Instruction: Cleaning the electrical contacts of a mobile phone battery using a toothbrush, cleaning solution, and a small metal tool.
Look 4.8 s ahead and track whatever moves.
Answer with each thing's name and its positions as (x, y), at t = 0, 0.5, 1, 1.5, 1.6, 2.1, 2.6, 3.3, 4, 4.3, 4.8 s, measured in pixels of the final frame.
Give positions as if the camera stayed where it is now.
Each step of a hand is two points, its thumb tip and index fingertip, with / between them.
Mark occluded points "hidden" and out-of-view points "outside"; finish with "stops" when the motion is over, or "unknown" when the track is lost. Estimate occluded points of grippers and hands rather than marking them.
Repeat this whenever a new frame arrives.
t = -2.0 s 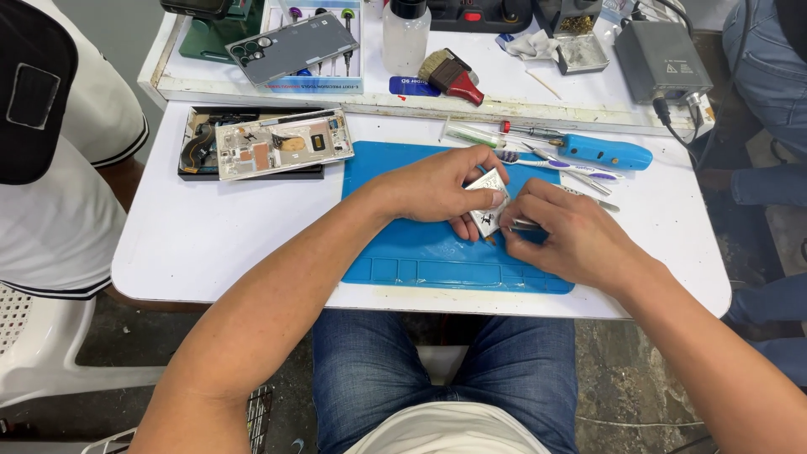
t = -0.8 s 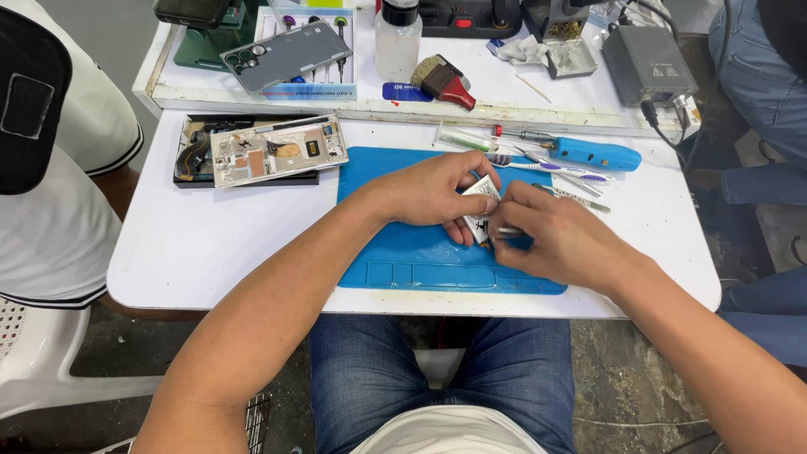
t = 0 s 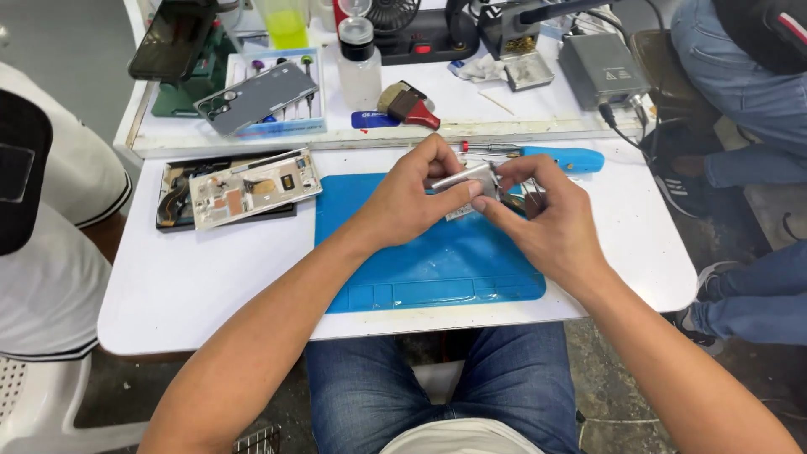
silver phone battery: (464, 192) (462, 183) (453, 190) (457, 193) (455, 196) (455, 194) (440, 170) (456, 207) (452, 195) (455, 187) (456, 187)
metal tweezers: (525, 189) (526, 161) (500, 177) (492, 196) (484, 201) (507, 183) (540, 141) hidden hidden (518, 183) (499, 195)
left hand: (471, 185)/(456, 172) (464, 182)/(468, 152) (458, 164)/(459, 160) (466, 178)/(468, 165) (466, 179)/(467, 167) (467, 186)/(474, 172) (453, 166)/(454, 157) (470, 207)/(481, 206) (466, 195)/(472, 188) (466, 190)/(472, 174) (466, 192)/(471, 178)
right hand: (482, 200)/(499, 173) (494, 159)/(486, 167) (472, 169)/(469, 165) (479, 171)/(477, 165) (477, 174)/(475, 166) (481, 173)/(488, 180) (553, 127)/(533, 139) (541, 140)/(540, 145) (556, 198)/(530, 173) (510, 186)/(503, 176) (485, 195)/(488, 194)

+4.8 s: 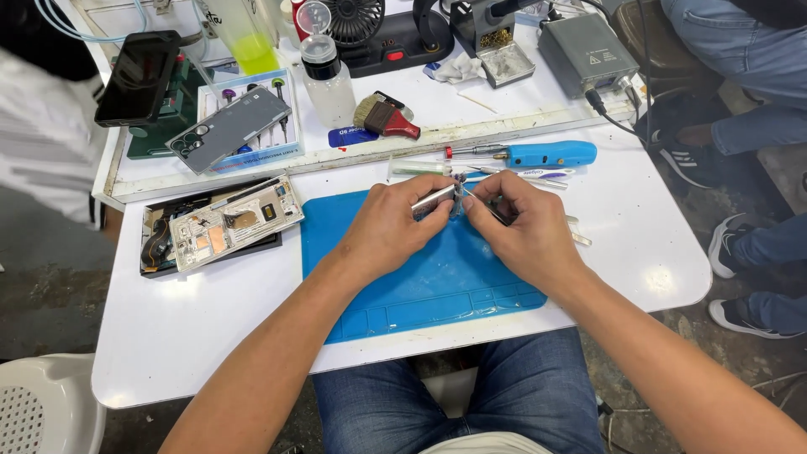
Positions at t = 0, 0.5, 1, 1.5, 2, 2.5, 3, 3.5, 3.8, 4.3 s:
silver phone battery: (438, 202) (437, 204) (435, 208) (429, 208) (434, 202) (401, 173) (419, 182) (416, 173) (412, 180) (407, 178)
metal tweezers: (485, 203) (485, 204) (483, 205) (517, 182) hidden hidden hidden hidden hidden hidden
left hand: (448, 207)/(453, 191) (451, 199)/(458, 187) (448, 209)/(457, 200) (446, 201)/(457, 188) (441, 180)/(447, 172) (404, 143)/(409, 142) (409, 149)/(419, 154) (425, 161)/(425, 142) (428, 169)/(429, 138) (421, 166)/(419, 132)
right hand: (471, 205)/(474, 204) (470, 202)/(474, 197) (471, 205)/(472, 198) (514, 181)/(509, 171) (466, 182)/(460, 187) (433, 160)/(423, 144) (435, 153)/(426, 158) (444, 160)/(438, 148) (445, 173)/(441, 160) (439, 172)/(438, 160)

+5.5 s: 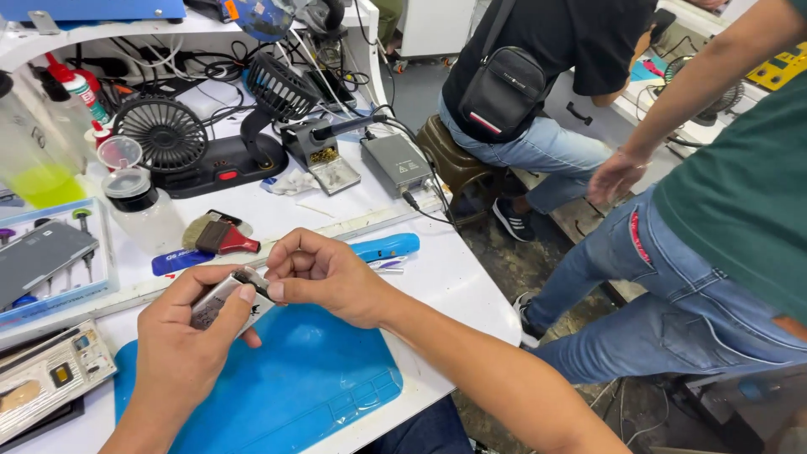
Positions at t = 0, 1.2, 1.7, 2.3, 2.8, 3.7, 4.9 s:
silver phone battery: (235, 303) (231, 300) (228, 299) (231, 294) (234, 296) (237, 296) (265, 296)
left hand: (249, 291)/(249, 278) (246, 285)/(246, 283) (248, 283)/(245, 282) (239, 282)/(242, 265) (238, 281)/(246, 263) (236, 285)/(248, 268) (216, 283)/(231, 297)
right hand: (274, 290)/(271, 266) (264, 292)/(271, 273) (264, 285)/(275, 268) (270, 265)/(271, 250) (269, 273)/(269, 246) (271, 277)/(272, 254) (284, 263)/(276, 239)

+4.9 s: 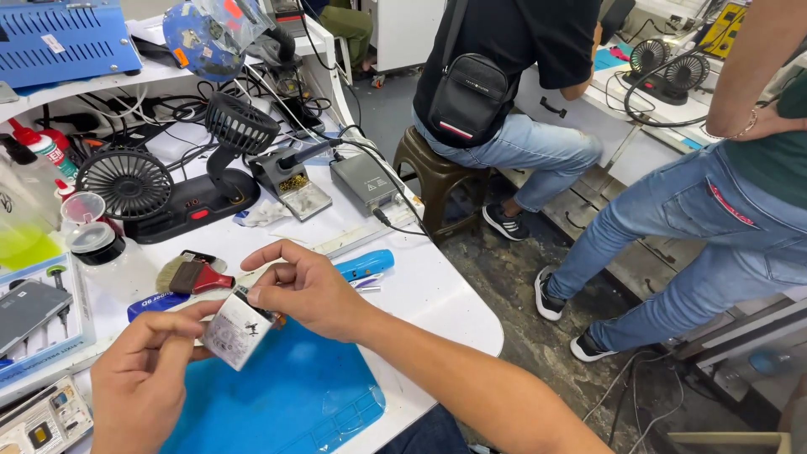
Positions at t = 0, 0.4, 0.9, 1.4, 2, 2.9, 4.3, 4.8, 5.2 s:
silver phone battery: (237, 329) (242, 321) (233, 306) (212, 311) (256, 396) (251, 410) (259, 401) (247, 417) (244, 419)
white and purple toothbrush: (353, 282) (353, 282) (353, 282) (353, 282) (353, 282) (353, 282) hidden (344, 389) (342, 398)
left hand: (187, 323)/(204, 334) (238, 338)/(209, 293) (247, 332)/(213, 280) (234, 330)/(198, 281) (262, 423)/(255, 376) (268, 430)/(252, 397) (266, 430)/(263, 401) (267, 436)/(263, 416) (266, 435)/(261, 413)
right hand: (251, 295)/(243, 271) (257, 285)/(249, 264) (263, 264)/(254, 257) (290, 240)/(273, 240) (337, 269)/(337, 265) (199, 294)/(212, 272) (353, 312)/(319, 290) (339, 424)/(329, 408) (354, 437)/(335, 425)

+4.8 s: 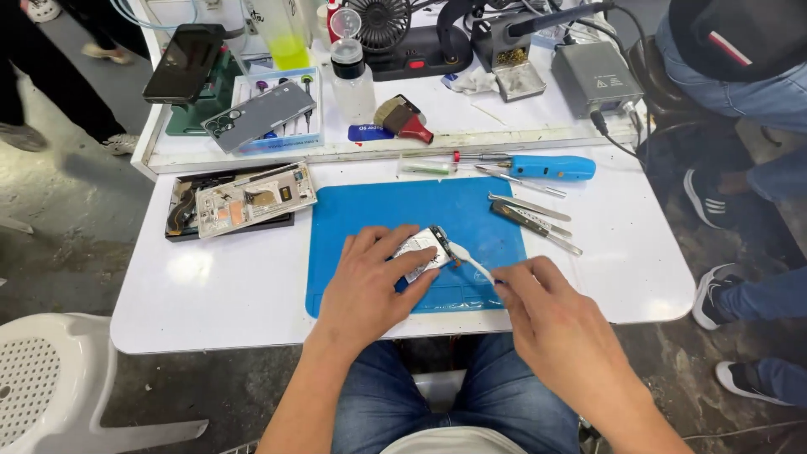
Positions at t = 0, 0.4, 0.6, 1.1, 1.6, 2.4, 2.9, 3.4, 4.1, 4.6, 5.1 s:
silver phone battery: (424, 252) (422, 252) (421, 254) (424, 253) (421, 255) (421, 244) (435, 236) (435, 247) (440, 259) (449, 271) (450, 272)
white and purple toothbrush: (489, 275) (478, 282) (471, 270) (465, 258) (473, 271) (514, 239) (497, 245) stops
left hand: (435, 275)/(434, 258) (436, 273)/(435, 255) (437, 272)/(435, 255) (436, 274)/(434, 257) (435, 274)/(433, 257) (426, 266)/(415, 220) (424, 228)/(399, 210) (422, 248)/(422, 225) (425, 255)/(429, 227) (438, 265)/(442, 233) (439, 265)/(444, 235)
right hand: (503, 294)/(495, 279) (502, 314)/(488, 296) (493, 294)/(479, 284) (474, 274)/(469, 275) (483, 299)/(472, 284) (515, 242)/(512, 229) unknown

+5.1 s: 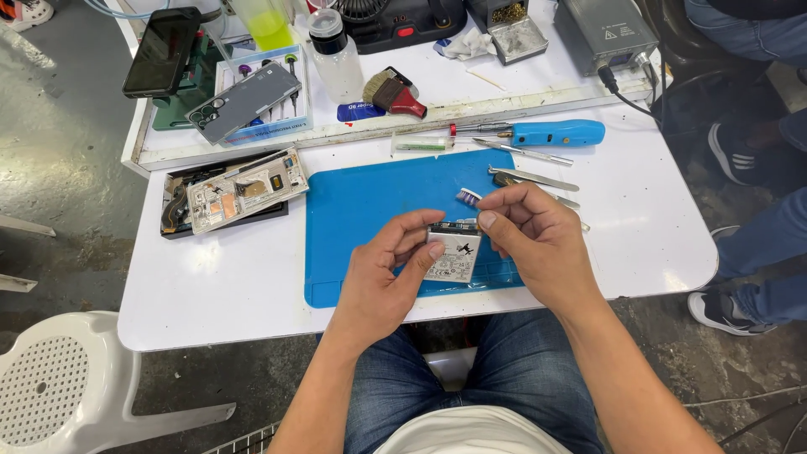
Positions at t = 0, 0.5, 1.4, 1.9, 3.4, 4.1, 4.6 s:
silver phone battery: (453, 252) (448, 256) (440, 246) (457, 228) (420, 261) (416, 261) (436, 248)
left hand: (440, 246)/(444, 215) (434, 251)/(436, 222) (430, 252)/(435, 240) (449, 258)/(446, 213) (419, 249)/(427, 234) (413, 251)/(411, 236) (451, 280)/(416, 210)
right hand: (482, 219)/(480, 209) (472, 226)/(470, 216) (456, 244)/(454, 243) (455, 238)/(465, 226) (445, 230)/(443, 228) (432, 238)/(433, 239) (467, 223)/(454, 207)

